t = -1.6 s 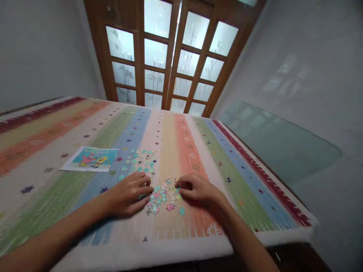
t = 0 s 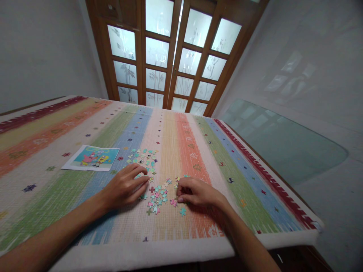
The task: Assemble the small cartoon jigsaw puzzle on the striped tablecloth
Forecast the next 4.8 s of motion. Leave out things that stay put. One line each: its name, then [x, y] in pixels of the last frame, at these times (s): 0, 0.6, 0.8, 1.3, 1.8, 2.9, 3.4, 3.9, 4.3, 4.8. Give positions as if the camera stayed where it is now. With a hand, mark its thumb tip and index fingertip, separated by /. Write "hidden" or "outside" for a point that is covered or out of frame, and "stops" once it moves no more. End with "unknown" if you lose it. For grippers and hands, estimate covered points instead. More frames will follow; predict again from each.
left hand: [145, 181]/[149, 183] [146, 182]/[149, 184] [147, 182]/[150, 185] [148, 184]/[150, 187] [149, 189]/[153, 192] [150, 194]/[154, 195] stops
right hand: [178, 202]/[182, 201] [174, 197]/[175, 201] [173, 203]/[173, 203] [178, 195]/[176, 199] [182, 181]/[181, 184] [174, 186]/[167, 184] [173, 188]/[168, 187] [169, 194]/[171, 194] [172, 184]/[171, 187] [181, 183]/[181, 185]

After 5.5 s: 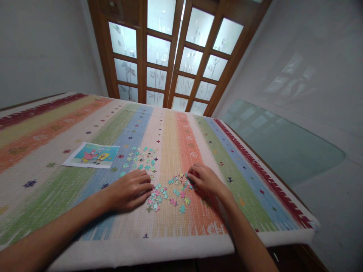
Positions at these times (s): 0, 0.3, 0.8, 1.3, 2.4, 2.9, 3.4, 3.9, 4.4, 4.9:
right hand: [188, 175]/[189, 178] [191, 178]/[190, 179] [194, 174]/[188, 176] [189, 176]/[189, 177] [190, 177]/[190, 177] [192, 175]/[190, 176] [197, 182]/[190, 178] [192, 183]/[191, 180] [191, 182]/[191, 179] [193, 175]/[191, 177]

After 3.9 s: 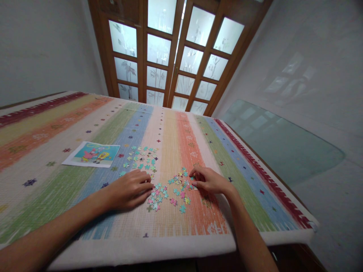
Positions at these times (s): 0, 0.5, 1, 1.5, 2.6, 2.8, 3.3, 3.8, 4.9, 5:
left hand: [150, 191]/[153, 192] [150, 191]/[153, 192] [150, 191]/[153, 192] [150, 191]/[153, 192] [133, 165]/[125, 173] [123, 175]/[115, 182] [117, 176]/[109, 185] [136, 212]/[146, 207] [164, 206]/[168, 194] [163, 205]/[169, 190]
right hand: [192, 183]/[191, 180] [191, 182]/[191, 179] [193, 175]/[191, 177] [198, 186]/[199, 189] [170, 185]/[169, 190] [169, 185]/[169, 190] [176, 176]/[175, 180] [138, 234]/[137, 205] [193, 180]/[183, 171] [197, 178]/[186, 168]

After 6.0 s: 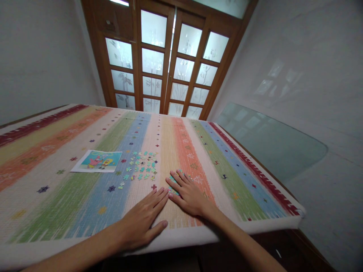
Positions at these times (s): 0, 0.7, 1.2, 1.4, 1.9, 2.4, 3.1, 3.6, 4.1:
pile of colorful puzzle pieces: [179, 185] [189, 176] [191, 171] [193, 174] [192, 168] [197, 169] [200, 164] stops
left hand: [165, 224]/[172, 196] [168, 233]/[180, 205] [166, 224]/[177, 210] [164, 219]/[174, 221] [164, 217]/[174, 221] [163, 218]/[174, 220] [164, 216]/[172, 219] stops
right hand: [168, 197]/[166, 181] [179, 182]/[177, 170] [178, 180]/[175, 169] [170, 189]/[164, 177] [186, 173]/[182, 164] [179, 180]/[176, 169] [194, 166]/[191, 160] [189, 173]/[188, 163] [193, 167]/[191, 160]

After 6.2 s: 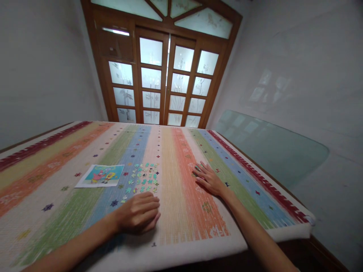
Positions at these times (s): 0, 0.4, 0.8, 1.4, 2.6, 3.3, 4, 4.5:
small turquoise puzzle piece: hidden hidden hidden hidden [137, 167] [136, 168] [168, 183] [170, 182]
left hand: [156, 206]/[158, 211] [132, 154]/[137, 157] [118, 157]/[124, 153] [128, 168]/[133, 163] [136, 170]/[136, 171] [137, 170]/[135, 170] [167, 180]/[166, 182] [168, 183]/[169, 185]
right hand: [196, 178]/[191, 171] [188, 168]/[182, 159] [182, 169]/[181, 156] [184, 171]/[182, 159] [181, 172]/[175, 170] [180, 173]/[174, 172] [171, 187]/[170, 183] [172, 185]/[172, 185]

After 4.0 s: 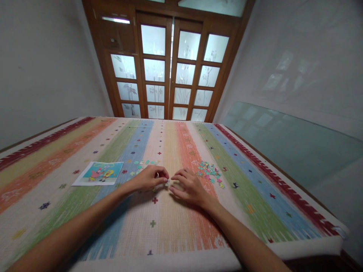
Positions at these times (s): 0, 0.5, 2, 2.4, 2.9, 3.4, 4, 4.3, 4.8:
small pale blue puzzle piece: hidden hidden [146, 171] [156, 176] [167, 186] [170, 188] stops
left hand: [167, 180]/[167, 181] [169, 183]/[170, 185] [145, 173]/[145, 173] [154, 177]/[155, 177] [165, 189]/[166, 187] [167, 199]/[173, 194] [167, 201]/[174, 194] [167, 201]/[174, 194] [165, 194]/[171, 189]
right hand: [171, 188]/[171, 183] [173, 185]/[173, 185] [173, 187]/[172, 187] [171, 187]/[169, 182] [172, 184]/[173, 186] [176, 186]/[178, 188] [175, 189]/[175, 189] stops

